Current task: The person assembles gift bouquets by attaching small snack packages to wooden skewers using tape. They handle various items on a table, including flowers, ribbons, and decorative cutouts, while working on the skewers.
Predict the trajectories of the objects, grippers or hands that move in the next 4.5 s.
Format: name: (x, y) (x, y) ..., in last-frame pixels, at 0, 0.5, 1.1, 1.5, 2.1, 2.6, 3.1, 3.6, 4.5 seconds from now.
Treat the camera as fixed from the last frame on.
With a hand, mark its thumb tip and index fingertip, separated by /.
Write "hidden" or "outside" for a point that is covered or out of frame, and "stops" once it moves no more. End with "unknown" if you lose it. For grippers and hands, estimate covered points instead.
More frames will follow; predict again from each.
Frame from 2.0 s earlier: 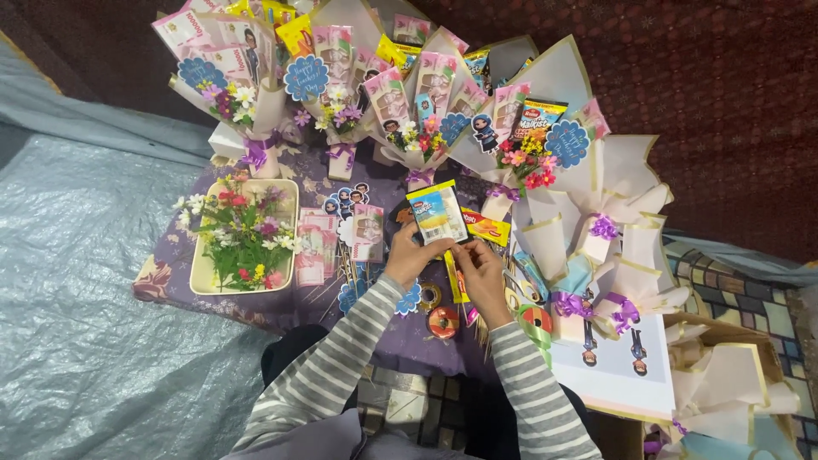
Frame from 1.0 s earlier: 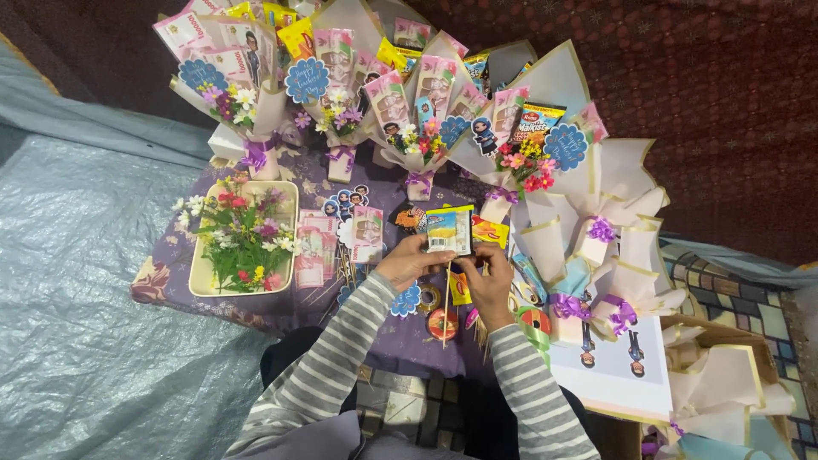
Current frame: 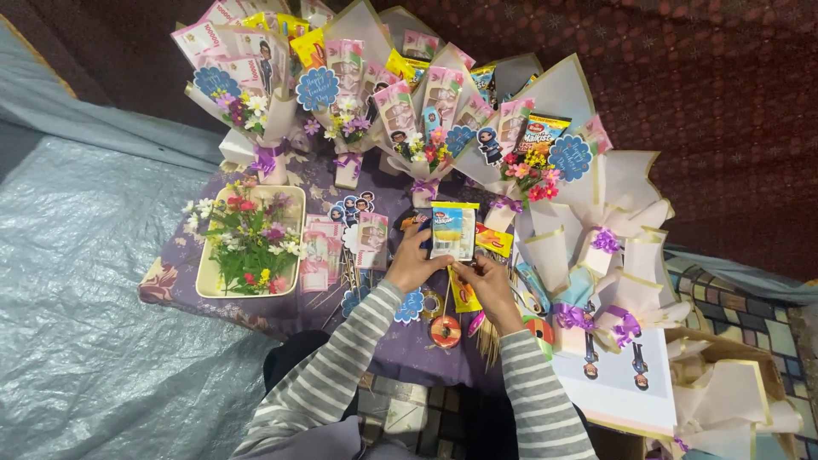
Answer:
Malkist snack packet: (452, 231) (456, 232) (459, 231) (432, 217) (459, 250) (422, 226) (449, 260) (443, 266) (422, 251)
blue tape dispenser: hidden hidden hidden hidden hidden (452, 244) (471, 277) (472, 288) (463, 265)
wooden skewer: (446, 296) (447, 296) (447, 297) (438, 285) (441, 307) hidden hidden hidden (412, 333)
left hand: (453, 259)/(440, 234) (453, 259)/(444, 236) (451, 252)/(446, 237) (434, 235)/(427, 226) (456, 268)/(443, 247) (429, 234)/(424, 226) (449, 277)/(446, 263) (443, 286)/(438, 267) (427, 264)/(418, 255)
right hand: (452, 266)/(458, 272) (454, 263)/(457, 270) (457, 263)/(458, 267) (505, 238)/(496, 244) (468, 262)/(475, 251) (511, 251)/(510, 253) (477, 272)/(473, 274) (490, 275)/(489, 284) (490, 284)/(493, 286)

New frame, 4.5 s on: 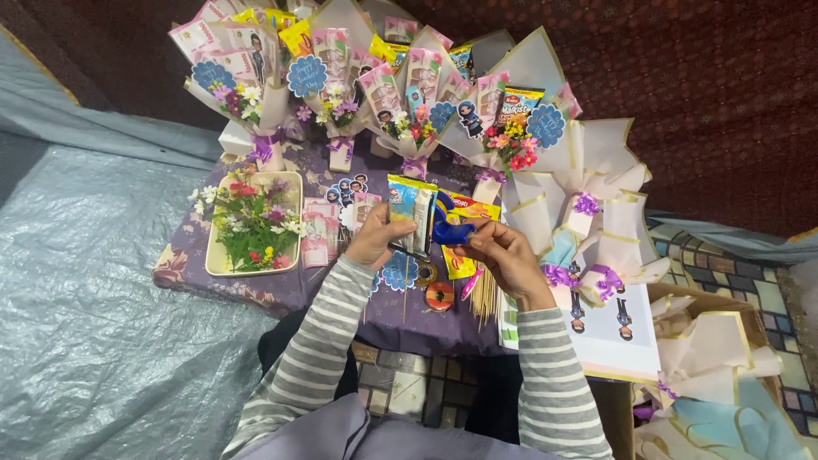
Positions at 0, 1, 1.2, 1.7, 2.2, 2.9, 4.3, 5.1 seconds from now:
Malkist snack packet: (410, 216) (434, 217) (435, 221) (437, 220) (437, 220) (433, 214) (424, 191) (412, 191)
blue tape dispenser: (449, 226) hidden hidden hidden hidden hidden (400, 197) (443, 215)
wooden skewer: (405, 291) (422, 283) (416, 282) (414, 283) (427, 286) (447, 271) (445, 260) (444, 256)
left hand: (415, 227)/(407, 219) (439, 234)/(433, 226) (439, 235)/(434, 227) (438, 236)/(434, 225) (443, 220)/(441, 223) (434, 215)/(429, 216) (416, 192)/(419, 200) (434, 213)/(419, 214)
right hand: (475, 242)/(478, 245) (450, 226)/(460, 193) (448, 225)/(459, 192) (445, 226)/(457, 194) (445, 222)/(473, 190) (460, 212)/(462, 197) (442, 227)/(444, 213) (437, 234)/(460, 197)

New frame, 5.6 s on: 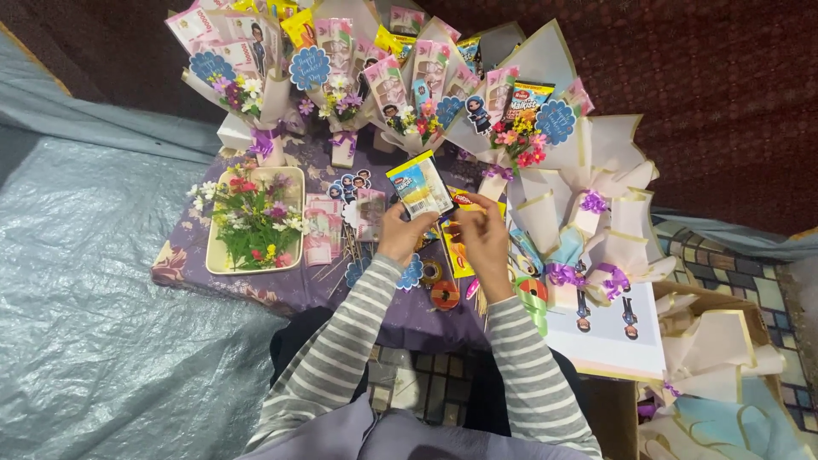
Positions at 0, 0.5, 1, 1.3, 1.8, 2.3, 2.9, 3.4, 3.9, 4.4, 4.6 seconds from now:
Malkist snack packet: (421, 188) (429, 192) (440, 208) (433, 204) (428, 194) (434, 198) (430, 189) (429, 185) stops
blue tape dispenser: (451, 222) (453, 233) (464, 243) (462, 242) (457, 235) (467, 231) (465, 226) (461, 224) hidden hidden hidden
wooden skewer: (446, 256) (430, 272) (423, 278) (421, 277) (429, 274) (430, 270) (435, 263) (450, 257) (451, 251) stops
left hand: (439, 214)/(424, 209) (438, 226)/(429, 211) (437, 248)/(433, 222) (436, 244)/(429, 218) (436, 231)/(432, 207) (440, 238)/(434, 209) (440, 230)/(433, 206) (445, 218)/(434, 206) (443, 209)/(427, 202) stops
right hand: (463, 211)/(470, 194) (473, 217)/(464, 221) (470, 234)/(466, 242) (476, 228)/(472, 237) (480, 231)/(480, 235) (484, 233)/(483, 232) (484, 237)/(479, 217) (497, 216)/(508, 191) (449, 229)/(470, 196) (455, 224)/(481, 191) (455, 222)/(485, 190)

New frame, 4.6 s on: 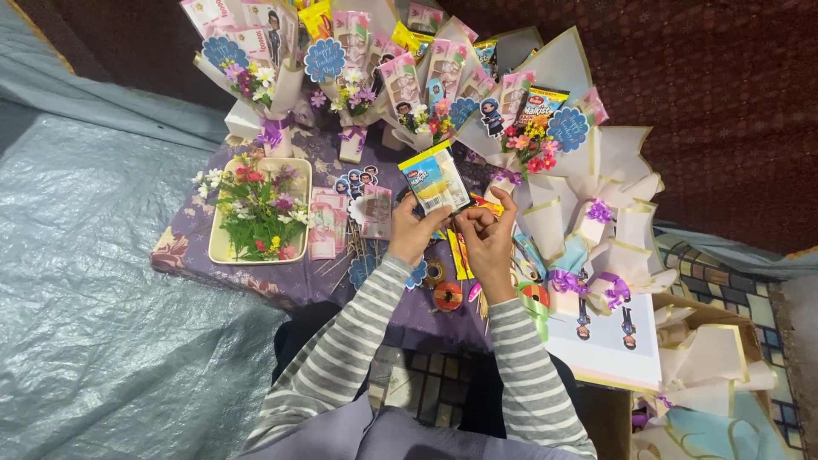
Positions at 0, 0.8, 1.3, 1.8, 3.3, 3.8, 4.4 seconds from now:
Malkist snack packet: (435, 180) (431, 182) (434, 181) (438, 182) (449, 195) (442, 192) (444, 182)
wooden skewer: (460, 249) (460, 251) (460, 251) (460, 252) (451, 277) (456, 263) (463, 249)
left hand: (452, 208)/(438, 201) (454, 208)/(437, 204) (456, 208)/(440, 203) (461, 214)/(445, 201) (456, 222)/(454, 213) (456, 227)/(448, 211) (450, 209)/(437, 210)
right hand: (464, 221)/(496, 190) (459, 220)/(491, 189) (459, 221)/(491, 190) (460, 220)/(460, 221) (462, 227)/(464, 227) (470, 227)/(465, 225) (470, 210)/(472, 215)

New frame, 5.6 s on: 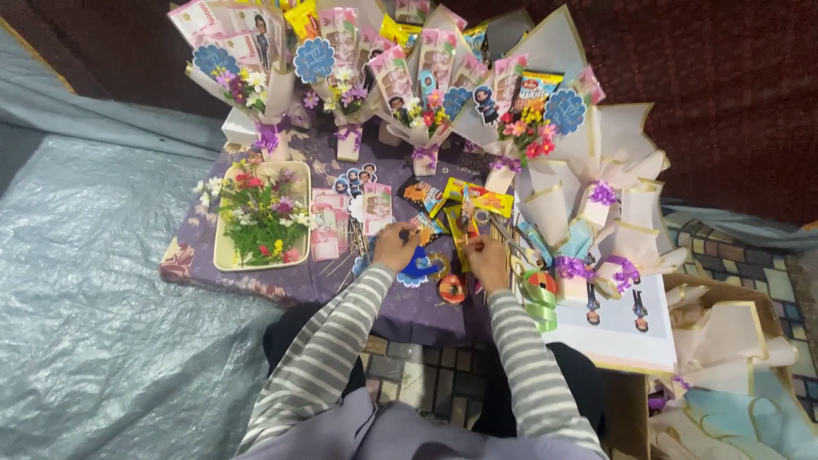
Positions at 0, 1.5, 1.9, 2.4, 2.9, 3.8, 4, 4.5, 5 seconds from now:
Malkist snack packet: (428, 229) (439, 192) (436, 193) (435, 196) (415, 191) (434, 204) (434, 207) (441, 221) (435, 205)
blue tape dispenser: (419, 267) (419, 267) (419, 267) (419, 267) (407, 268) (459, 214) (459, 225) (460, 237) (466, 217)
wooden skewer: hidden (459, 225) (457, 229) (456, 232) (433, 260) (423, 270) hidden hidden hidden
left hand: (418, 237)/(412, 229) (437, 196)/(430, 178) (435, 198)/(432, 181) (443, 205)/(435, 188) (421, 202)/(418, 185) (436, 212)/(438, 201) (435, 217)/(437, 208) (435, 232)/(435, 225) (434, 216)/(436, 208)
right hand: (467, 250)/(468, 247) (464, 228)/(460, 224) (462, 234)/(457, 229) (457, 238)/(445, 235) (420, 288)/(427, 270) (462, 233)/(463, 224) (473, 241)/(470, 221) (469, 237)/(463, 238) (484, 222)/(486, 232)

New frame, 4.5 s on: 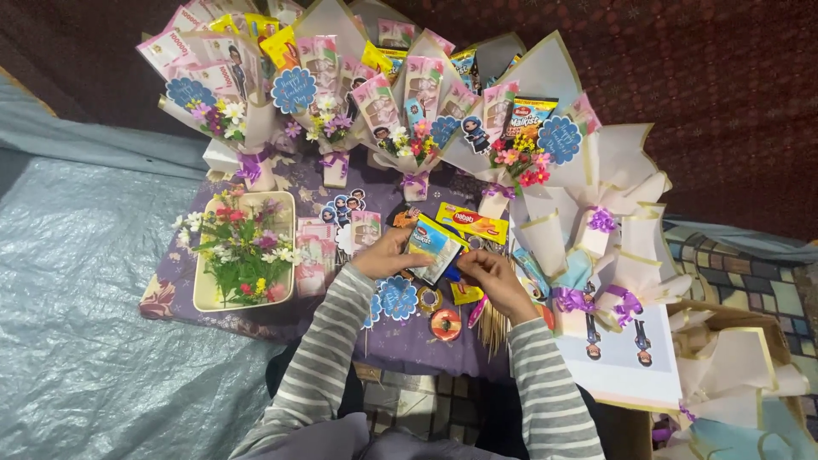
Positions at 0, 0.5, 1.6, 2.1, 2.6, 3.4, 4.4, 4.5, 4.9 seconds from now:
Malkist snack packet: (433, 250) (426, 235) (435, 239) (445, 257) (448, 258) (456, 259) (458, 256) (458, 256) (448, 251)
blue tape dispenser: (454, 270) (458, 253) (441, 279) hidden hidden hidden (440, 282) stops
wooden skewer: hidden hidden (426, 299) (418, 316) (418, 320) (429, 320) (448, 316) stops
left hand: (427, 263)/(427, 255) (426, 247)/(427, 237) (440, 248)/(434, 237) (449, 268)/(443, 258) (452, 269)/(444, 251) (457, 252)/(456, 255) (452, 256)/(451, 243) (451, 257)/(451, 244) (443, 251)/(441, 240)
right hand: (465, 265)/(458, 266) (479, 255)/(481, 265) (468, 262)/(475, 258) (461, 259)/(457, 241) (464, 258)/(468, 235) (454, 252)/(481, 225) (461, 249)/(471, 251) (463, 245)/(471, 258) (483, 235)/(472, 251)

